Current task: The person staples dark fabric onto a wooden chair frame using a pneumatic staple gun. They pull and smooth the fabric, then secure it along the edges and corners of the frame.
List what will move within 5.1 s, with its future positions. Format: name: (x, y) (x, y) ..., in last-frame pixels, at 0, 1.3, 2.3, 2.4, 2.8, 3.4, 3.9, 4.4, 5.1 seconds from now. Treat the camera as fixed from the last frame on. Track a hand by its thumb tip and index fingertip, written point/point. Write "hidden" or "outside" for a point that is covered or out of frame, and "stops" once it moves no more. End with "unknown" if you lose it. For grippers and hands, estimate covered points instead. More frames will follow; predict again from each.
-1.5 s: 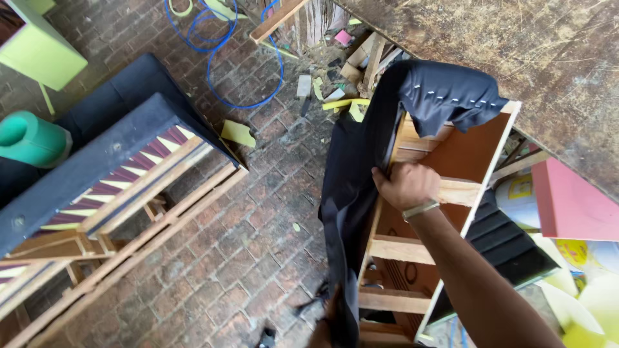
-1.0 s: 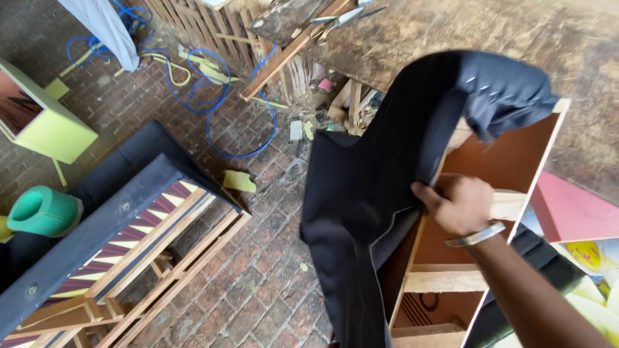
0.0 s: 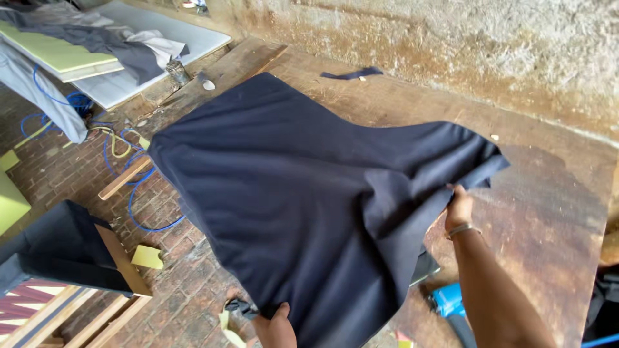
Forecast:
wooden chair frame covered in dark fabric: (314, 198) (300, 166) (299, 169) (297, 164) (277, 150) (281, 146) (311, 149) (309, 139) (316, 155)
left hand: (283, 302)/(261, 301) (324, 261)/(325, 261) (348, 208)/(351, 213) (346, 211)/(348, 215) (294, 226)/(300, 233) (364, 163)/(383, 144) (393, 199)/(409, 175) (382, 190)/(392, 171) (397, 229)/(375, 223)
right hand: (456, 180)/(447, 179) (367, 287)/(383, 252) (386, 134)/(378, 141) (381, 131)/(370, 137) (370, 135)/(365, 137) (368, 192)/(365, 190) (412, 230)/(439, 206) (408, 201)/(399, 188) (407, 230)/(401, 209)

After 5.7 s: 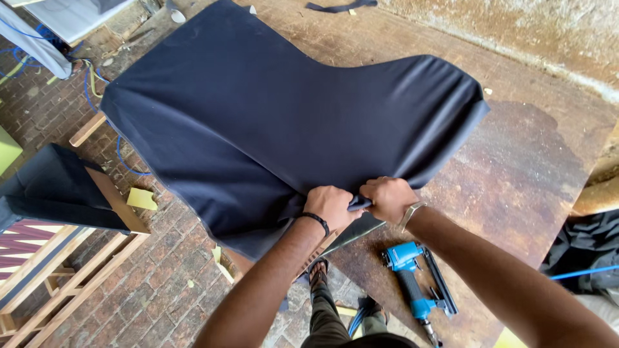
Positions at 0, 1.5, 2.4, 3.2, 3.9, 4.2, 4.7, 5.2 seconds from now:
wooden chair frame covered in dark fabric: (280, 130) (281, 134) (293, 127) (222, 158) (229, 166) (231, 156) (240, 149) (238, 159)
blue pneumatic staple gun: (418, 280) (429, 184) (370, 123) (309, 174) stops
left hand: (363, 212)/(346, 206) (358, 217)/(367, 207) (355, 213)/(369, 191) (224, 272)/(224, 266) (238, 276)/(246, 265) (243, 283)/(248, 262) (250, 264)/(249, 266) (242, 269)/(240, 257)
right hand: (364, 202)/(368, 197) (419, 192)/(426, 192) (383, 142)/(394, 114) (244, 284)/(246, 260) (281, 295)/(273, 277) (254, 301)/(273, 261) (261, 280)/(269, 274) (272, 290)/(268, 292)

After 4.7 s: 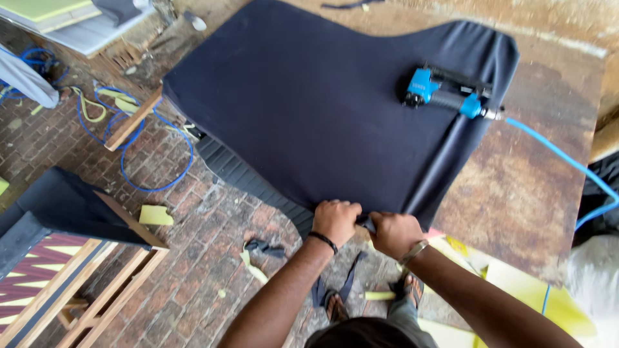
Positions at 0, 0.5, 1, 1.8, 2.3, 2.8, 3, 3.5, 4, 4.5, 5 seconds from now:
wooden chair frame covered in dark fabric: (339, 106) (338, 115) (330, 122) (357, 138) (354, 142) (331, 133) (331, 129) (336, 122) (340, 115) (327, 115) (327, 115)
blue pneumatic staple gun: (445, 94) (445, 94) (445, 94) (421, 118) (335, 283) (349, 285) (364, 286) (451, 260) (422, 215) (417, 240) (414, 254)
left hand: (355, 217)/(354, 219) (355, 217)/(336, 218) (353, 237)/(355, 241) (351, 232)/(355, 237) (365, 234)/(371, 235) (372, 238)/(376, 235) (380, 246)/(383, 242) (348, 228)/(348, 225) (386, 197)/(366, 169) (364, 217)/(376, 171) (348, 208)/(379, 172)
right hand: (368, 230)/(373, 224) (380, 239)/(380, 238) (386, 261)/(372, 248) (423, 141)/(440, 107) (358, 290)/(360, 253) (370, 292)/(376, 265) (379, 298)/(378, 256) (430, 279)/(433, 265) (386, 220)/(390, 223) (390, 249)/(388, 237) (393, 262)/(383, 250)

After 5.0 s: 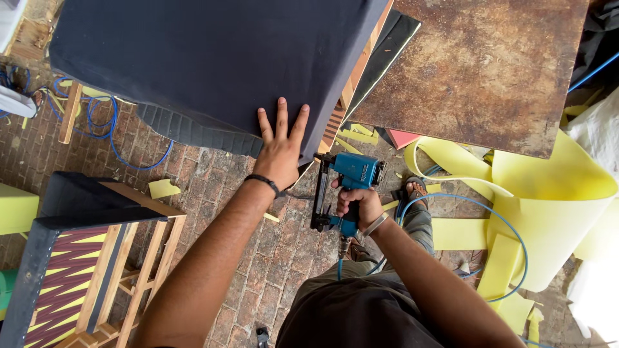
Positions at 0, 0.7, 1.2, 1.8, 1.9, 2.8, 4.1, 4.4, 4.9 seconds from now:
wooden chair frame covered in dark fabric: (222, 53) (230, 63) (229, 58) (223, 34) (223, 34) (228, 39) (206, 23) outside outside
blue pneumatic staple gun: (346, 189) (353, 194) (341, 181) (382, 175) (395, 156) (428, 141) stops
left hand: (283, 154)/(300, 105) (296, 147)/(288, 143) (297, 148)/(295, 141) (259, 149)/(259, 137) (263, 133)/(258, 118) (365, 77)/(335, 36) outside outside outside
right hand: (344, 195)/(335, 185) (346, 222)/(332, 181) (334, 210)/(334, 192) (370, 204)/(369, 165) (388, 178)/(387, 143) outside/(395, 15) (392, 13)/(386, 22) (395, 7)/(387, 15) outside

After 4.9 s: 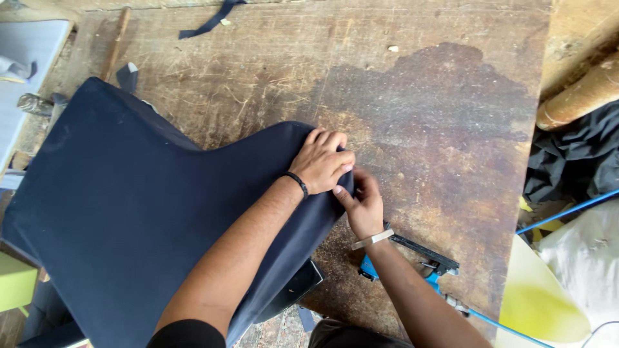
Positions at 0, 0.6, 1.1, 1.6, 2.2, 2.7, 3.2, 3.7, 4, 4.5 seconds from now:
wooden chair frame covered in dark fabric: (164, 213) (165, 214) (165, 218) (165, 224) (164, 224) (165, 220) (169, 225) (168, 230) (165, 236) (166, 261)
blue pneumatic staple gun: (411, 261) (411, 261) (411, 261) (395, 252) (359, 210) (362, 203) (365, 205) (364, 202) (370, 214) (402, 222)
left hand: (347, 166)/(344, 164) (352, 167)/(356, 134) (343, 177)/(338, 135) (335, 177)/(337, 134) (328, 175)/(335, 133) (328, 190)/(334, 139) (313, 194)/(322, 159) (318, 189)/(320, 160) (318, 226)/(307, 183) (279, 272)/(272, 245)
right hand: (340, 188)/(359, 172) (346, 180)/(333, 181) (336, 174)/(326, 181) (390, 284)/(395, 246) (359, 211)/(350, 207) (364, 240)/(368, 204) (375, 237)/(355, 196) (370, 220)/(363, 199) (380, 229)/(372, 209) (301, 234)/(317, 215)

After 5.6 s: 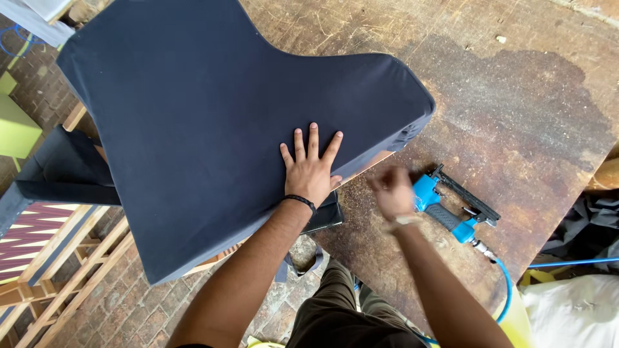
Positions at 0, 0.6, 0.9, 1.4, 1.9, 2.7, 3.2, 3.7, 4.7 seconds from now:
wooden chair frame covered in dark fabric: (222, 126) (231, 122) (237, 119) (230, 126) (206, 143) (212, 136) (228, 118) (226, 121) (240, 122)
blue pneumatic staple gun: (453, 205) (384, 198) (369, 208) (370, 213) (356, 222) (379, 259) (368, 220) (366, 217) (353, 244)
left hand: (341, 178)/(339, 132) (339, 177)/(335, 130) (333, 178)/(336, 130) (289, 210)/(291, 174) (275, 222)/(279, 189) (341, 249)/(348, 220) (310, 196)/(304, 153) (309, 195)/(303, 152) (306, 239)/(300, 226)
right hand: (374, 180)/(387, 173) (377, 210)/(377, 198) (360, 210)/(358, 202) (363, 213)/(359, 202) (354, 221)/(360, 218) (378, 260)/(372, 239) (364, 219)/(364, 207) (359, 214)/(360, 210) (353, 245)/(350, 226)

